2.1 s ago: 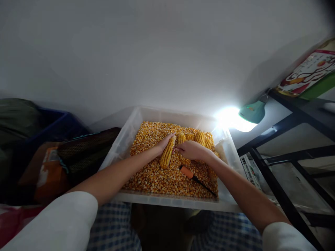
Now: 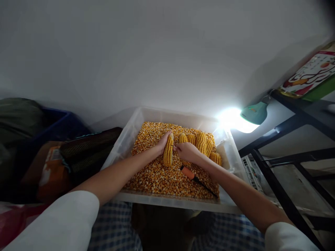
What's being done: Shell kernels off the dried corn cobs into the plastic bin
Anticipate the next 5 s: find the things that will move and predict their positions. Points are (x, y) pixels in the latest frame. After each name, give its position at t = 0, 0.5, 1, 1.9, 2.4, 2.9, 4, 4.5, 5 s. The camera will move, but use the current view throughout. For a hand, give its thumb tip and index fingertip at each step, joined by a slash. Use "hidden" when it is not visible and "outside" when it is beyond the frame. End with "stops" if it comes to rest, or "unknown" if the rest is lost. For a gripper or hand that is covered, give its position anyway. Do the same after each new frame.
right hand: (176, 148)/(177, 151) (176, 151)/(180, 154) (176, 151)/(178, 154) (177, 153)/(179, 154) (179, 153)/(178, 154) (178, 157)/(178, 158) (174, 147)/(175, 147) (176, 147)/(177, 149) (177, 151)/(176, 152)

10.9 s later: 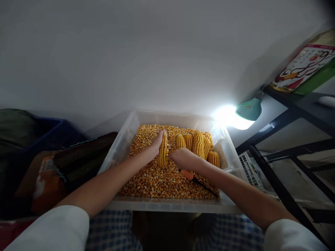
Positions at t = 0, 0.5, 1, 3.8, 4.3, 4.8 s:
dried yellow corn cob: (163, 150) (163, 145) (162, 142) hidden (163, 144) (165, 150)
small thin metal pick: (169, 155) (169, 148) (169, 146) (170, 146) (170, 150) (171, 156)
left hand: (164, 130)/(167, 137) (156, 128)/(161, 133) (157, 124)/(161, 129) unknown
right hand: (176, 161)/(175, 161) (174, 155)/(173, 154) (173, 150)/(175, 152) (172, 148)/(175, 151) (172, 153)/(176, 155) (173, 161)/(176, 162)

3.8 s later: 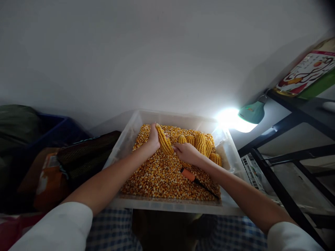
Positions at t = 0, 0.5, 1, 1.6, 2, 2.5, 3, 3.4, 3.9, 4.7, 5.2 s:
dried yellow corn cob: hidden (166, 144) (168, 150) (169, 151) (169, 152) stops
small thin metal pick: (173, 146) (173, 150) (173, 157) (174, 159) (175, 158) (174, 158) (175, 161) stops
right hand: (175, 148)/(177, 151) (175, 153)/(178, 156) (175, 162)/(178, 162) (174, 162)/(178, 162) (176, 161)/(179, 163) (174, 161)/(178, 163) (175, 164)/(177, 164) stops

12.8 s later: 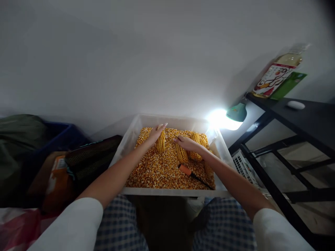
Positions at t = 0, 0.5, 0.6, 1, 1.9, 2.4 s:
dried yellow corn cob: (161, 140) (167, 144) (167, 145) (165, 150) (163, 143) (166, 140)
small thin metal pick: (175, 137) (225, 158) (227, 164) (224, 166) (174, 136) (174, 143)
left hand: (166, 126)/(164, 129) (176, 138)/(172, 137) (176, 139)/(173, 139) (173, 150)/(168, 145) (169, 138)/(166, 134) (169, 127)/(169, 130)
right hand: (173, 141)/(179, 143) (227, 165)/(223, 170) (230, 169)/(225, 173) (227, 169)/(221, 168) (177, 138)/(177, 142) (175, 144)/(179, 147)

